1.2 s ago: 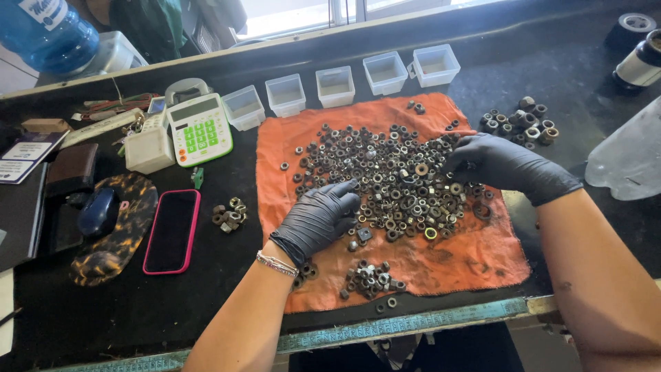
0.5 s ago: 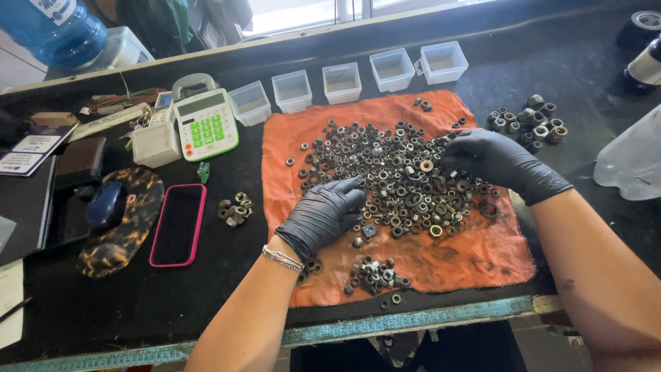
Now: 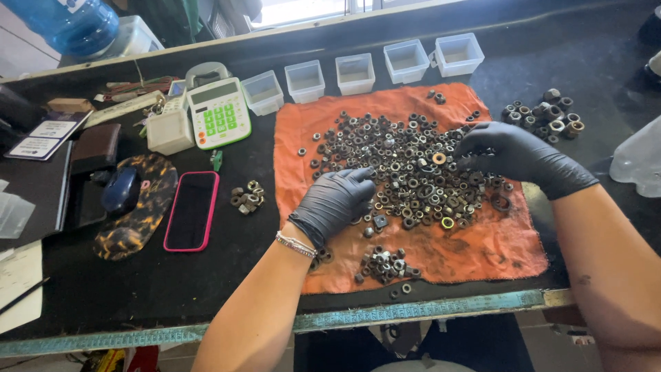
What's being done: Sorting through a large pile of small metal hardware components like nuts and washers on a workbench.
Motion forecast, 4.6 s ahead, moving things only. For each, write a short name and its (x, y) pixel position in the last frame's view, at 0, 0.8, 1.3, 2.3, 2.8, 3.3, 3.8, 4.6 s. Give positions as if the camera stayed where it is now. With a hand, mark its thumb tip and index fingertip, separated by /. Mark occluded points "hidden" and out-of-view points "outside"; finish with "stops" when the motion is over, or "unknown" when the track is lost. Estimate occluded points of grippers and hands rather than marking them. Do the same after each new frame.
left hand: (365, 200)/(368, 196) (376, 207)/(387, 196) (368, 213)/(374, 185) (385, 227)/(383, 181) (352, 227)/(334, 156) (331, 193)/(315, 138) (332, 199)/(328, 190) (350, 191)/(347, 186)
right hand: (459, 167)/(456, 160) (454, 191)/(445, 188) (425, 197)/(409, 159) (357, 152)/(352, 125) (413, 203)/(401, 157) (533, 262)/(527, 217) (545, 259)/(549, 224) (546, 248)/(558, 219)

